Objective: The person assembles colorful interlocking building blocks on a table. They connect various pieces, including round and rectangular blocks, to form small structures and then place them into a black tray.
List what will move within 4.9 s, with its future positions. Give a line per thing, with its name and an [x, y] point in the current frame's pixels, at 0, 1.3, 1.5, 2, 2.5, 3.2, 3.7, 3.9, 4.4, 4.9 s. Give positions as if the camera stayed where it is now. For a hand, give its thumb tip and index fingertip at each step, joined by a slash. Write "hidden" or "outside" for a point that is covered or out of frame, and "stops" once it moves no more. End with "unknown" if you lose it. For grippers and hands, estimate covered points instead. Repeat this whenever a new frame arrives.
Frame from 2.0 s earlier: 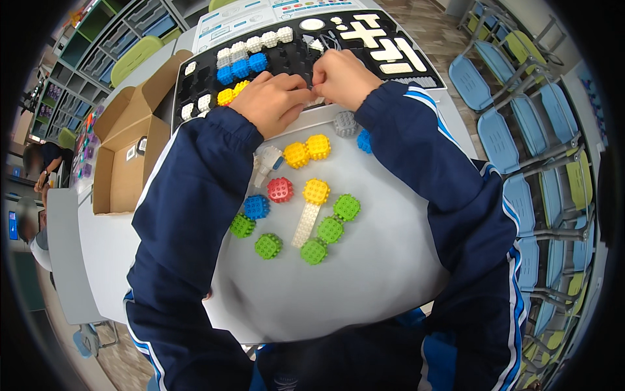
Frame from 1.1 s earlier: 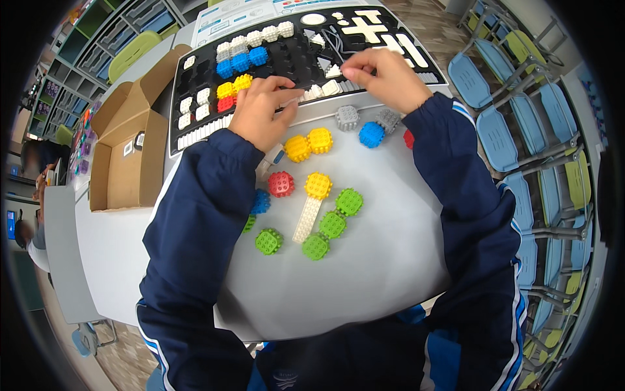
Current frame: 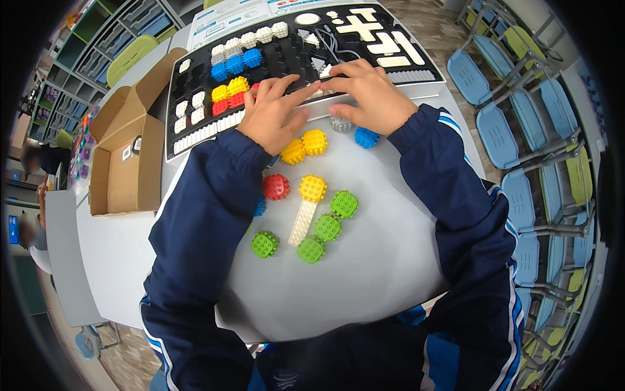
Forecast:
small white ridged block: [318, 91] [316, 92] [315, 92] [311, 89] [315, 88] [311, 88] [310, 79] [297, 68] [286, 84] [311, 82]
left hand: [300, 112]/[315, 87] [307, 112]/[319, 88] [311, 101]/[316, 84] [315, 95]/[316, 82] [308, 91]/[317, 79] [318, 99]/[309, 81] [313, 89]/[311, 72] [296, 78]/[294, 58] [290, 92]/[289, 71] [316, 89]/[312, 71]
right hand: [337, 110]/[324, 87] [339, 125]/[324, 91] [344, 125]/[329, 93] [344, 121]/[327, 92] [333, 104]/[324, 92] [338, 103]/[320, 98] [325, 116]/[327, 90] [315, 107]/[326, 89] [320, 91]/[327, 76] [326, 86]/[333, 77]

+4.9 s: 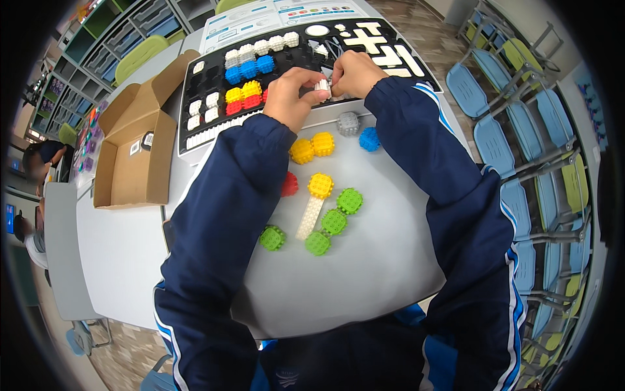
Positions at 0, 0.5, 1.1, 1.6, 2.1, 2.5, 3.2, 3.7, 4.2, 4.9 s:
small white ridged block: [322, 88] [322, 91] [335, 96] stops
row of three green round blocks: [334, 221] [334, 221] [334, 221] [334, 221] [333, 248] [334, 246] [348, 237] [366, 168] [370, 171] [370, 171]
long white studded plate: hidden hidden hidden hidden hidden [324, 261] [329, 243] [240, 249] [247, 245] [247, 245]
yellow round block: [320, 186] [320, 186] [320, 186] [320, 186] [320, 186] [320, 186] [320, 186] [320, 186] [323, 186] [330, 197]
long white studded plate: [311, 216] [311, 216] [311, 216] [311, 216] [311, 216] [311, 216] [311, 216] [311, 216] [311, 216] [207, 216]
left hand: [325, 95]/[322, 79] [322, 98]/[319, 84] [310, 98]/[320, 87] [296, 266]/[304, 228] [322, 278]/[306, 238] [338, 271]/[324, 229] [335, 241]/[328, 223] [227, 235]/[232, 237] [244, 234]/[223, 224] [213, 217]/[199, 231]
right hand: [334, 94]/[340, 86] [331, 95]/[338, 86] [344, 88]/[327, 84] [350, 226]/[332, 203] [329, 271]/[321, 241] [335, 249]/[333, 233] [355, 204]/[342, 215] [349, 175]/[357, 151] [316, 199]/[316, 176] [326, 216]/[321, 198]

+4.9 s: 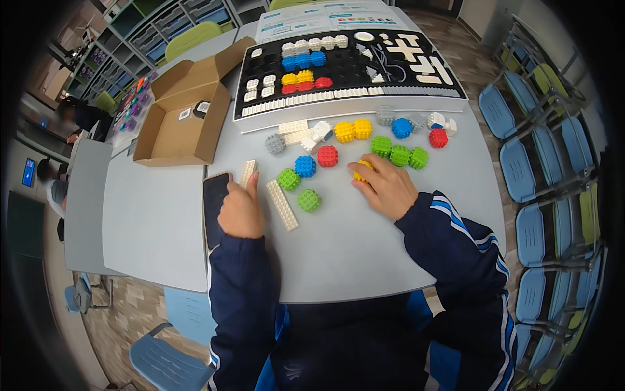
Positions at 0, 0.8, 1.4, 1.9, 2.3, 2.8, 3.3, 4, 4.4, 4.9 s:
long white studded plate: [247, 179] [257, 169] [266, 161] stops
white and blue joint block: [315, 136] [315, 132] [297, 102] [252, 54] [250, 65] [248, 66] [245, 68] [245, 70] [247, 71] [252, 68]
left hand: [253, 178]/[237, 191] [314, 146]/[300, 137] [296, 115]/[288, 100] [243, 71]/[248, 73] [236, 72]/[258, 66] [250, 76]/[241, 67] [245, 79]/[241, 65] [246, 75]/[241, 70] [251, 77]/[244, 77] [357, 90]/[368, 66]
right hand: [357, 188]/[354, 171] [445, 141]/[451, 117] [442, 140]/[446, 119] [443, 141]/[445, 120] [444, 140]/[446, 121] [444, 140]/[447, 120] [444, 139]/[446, 120] [442, 139]/[445, 120] [443, 139]/[447, 121] [447, 129]/[452, 117]

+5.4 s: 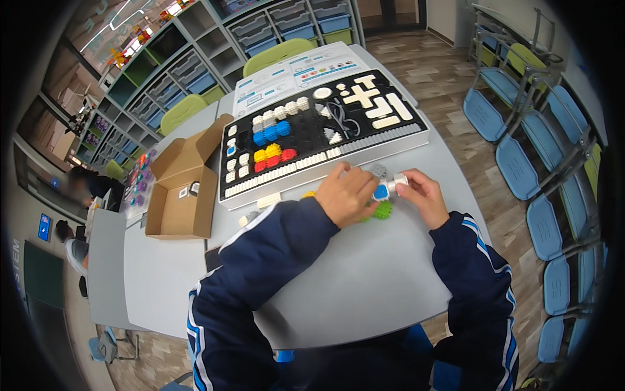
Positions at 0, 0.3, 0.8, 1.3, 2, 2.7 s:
white and blue joint block: [389, 188] [332, 141] [238, 137] [244, 142] stops
left hand: [372, 199]/[377, 181] [323, 164]/[314, 148] [245, 145]/[233, 149] [248, 149]/[228, 141] [219, 260]/[194, 251] [231, 267]/[201, 256]
right hand: [398, 188]/[396, 178] [410, 180]/[411, 161] [409, 178]/[407, 168] [408, 178]/[405, 172] [411, 175]/[408, 170] [415, 173]/[411, 167]

